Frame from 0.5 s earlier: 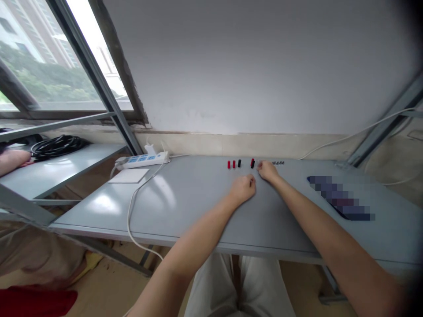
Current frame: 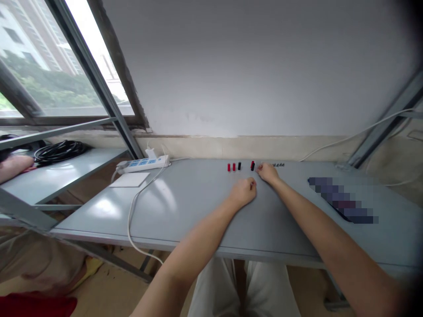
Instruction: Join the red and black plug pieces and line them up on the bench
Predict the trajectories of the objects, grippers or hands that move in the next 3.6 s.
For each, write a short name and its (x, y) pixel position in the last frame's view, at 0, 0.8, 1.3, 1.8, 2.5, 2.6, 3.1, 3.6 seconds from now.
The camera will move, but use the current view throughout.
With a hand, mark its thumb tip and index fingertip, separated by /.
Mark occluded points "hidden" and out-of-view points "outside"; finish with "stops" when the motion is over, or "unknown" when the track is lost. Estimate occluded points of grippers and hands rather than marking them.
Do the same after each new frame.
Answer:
black plug piece: (239, 166) (239, 166) (239, 164) (249, 174) (248, 174) (248, 173) (248, 174) (245, 175)
left hand: (253, 186)/(256, 187) (246, 179)/(239, 159) (242, 173)/(239, 159) (244, 173)/(248, 170) (244, 175)/(247, 170) (244, 175)/(246, 170) (243, 175)/(245, 171) (241, 170)/(244, 172)
right hand: (257, 170)/(258, 171) (263, 177)/(263, 180) (260, 176)/(260, 180) (255, 170)/(256, 179) (253, 172)/(255, 180) (253, 172)/(254, 179) (253, 174)/(253, 179) (254, 178)/(254, 177)

